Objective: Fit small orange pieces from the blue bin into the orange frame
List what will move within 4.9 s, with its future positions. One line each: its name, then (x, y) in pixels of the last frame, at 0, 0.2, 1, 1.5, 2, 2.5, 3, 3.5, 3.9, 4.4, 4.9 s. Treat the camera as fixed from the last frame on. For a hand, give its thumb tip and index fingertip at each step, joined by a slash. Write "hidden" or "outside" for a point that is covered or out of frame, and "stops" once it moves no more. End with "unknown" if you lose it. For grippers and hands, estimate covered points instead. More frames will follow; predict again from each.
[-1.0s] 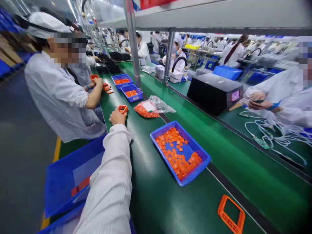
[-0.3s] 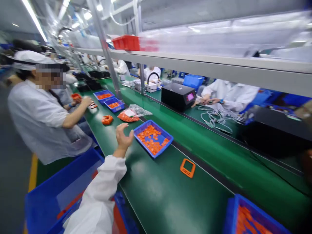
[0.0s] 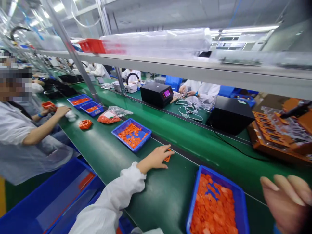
pair of orange plastic frames: (167, 156) (163, 155) (245, 182) (261, 177) (267, 181) (261, 182) (264, 183) (250, 185) (235, 187) (230, 188) (285, 209)
small orange plastic piece: hidden hidden hidden hidden hidden hidden (227, 192) (217, 169) hidden hidden hidden
left hand: (167, 171)/(172, 154) (167, 168)/(169, 152) (236, 213)/(224, 166) (209, 232)/(217, 215) (231, 222)/(226, 213) (231, 207)/(225, 202) (239, 201)/(231, 197) (221, 171)/(215, 167) (219, 168)/(214, 173) (223, 172)/(215, 178) (229, 225)/(234, 215)

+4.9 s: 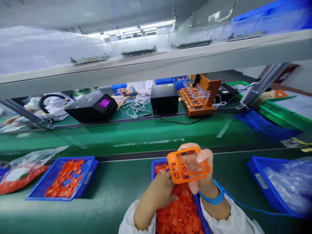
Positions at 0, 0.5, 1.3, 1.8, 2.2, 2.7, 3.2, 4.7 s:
pair of orange plastic frames: (188, 165) (194, 167) (167, 171) (167, 170) (164, 174) (160, 179) (169, 176) (169, 165)
right hand: (194, 194)/(197, 160) (198, 201)/(204, 163) (161, 201)/(170, 169) (161, 200)/(171, 169) (160, 201)/(167, 174) (154, 202)/(166, 183) (162, 205)/(175, 177) (177, 188)/(181, 155)

